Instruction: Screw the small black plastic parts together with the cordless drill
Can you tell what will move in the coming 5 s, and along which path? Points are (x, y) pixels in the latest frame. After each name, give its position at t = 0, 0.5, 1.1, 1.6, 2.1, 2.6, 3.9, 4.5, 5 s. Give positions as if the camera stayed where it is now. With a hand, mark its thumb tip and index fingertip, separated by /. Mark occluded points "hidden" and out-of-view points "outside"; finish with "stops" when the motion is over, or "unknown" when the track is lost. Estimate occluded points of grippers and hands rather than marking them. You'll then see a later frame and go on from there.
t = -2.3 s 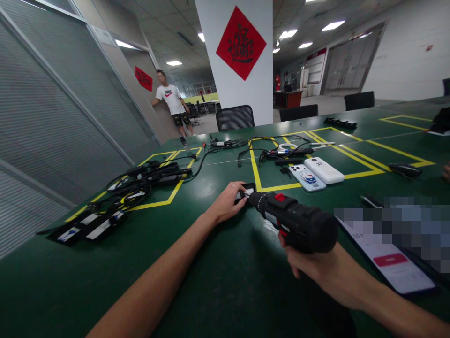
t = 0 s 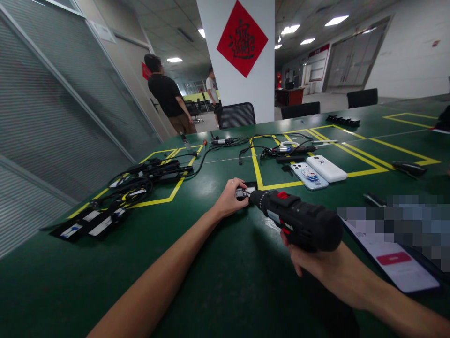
right hand: (290, 255)/(293, 263) (291, 253)/(291, 260) (290, 253)/(290, 261) (290, 252)/(298, 268) (291, 253)/(292, 263) (291, 250)/(289, 259) (290, 252)/(289, 255) (290, 250)/(287, 251) (289, 251)/(286, 251)

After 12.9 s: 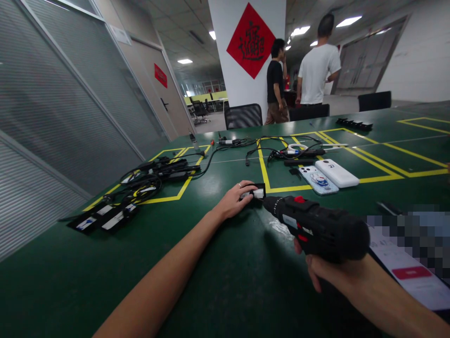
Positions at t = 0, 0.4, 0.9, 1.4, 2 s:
black and red cordless drill: (317, 226) (311, 229) (314, 229) (309, 233) (307, 232)
right hand: (307, 258)/(297, 252) (303, 261)/(293, 253) (299, 260)/(293, 254) (300, 265)/(295, 262) (299, 262)/(301, 273)

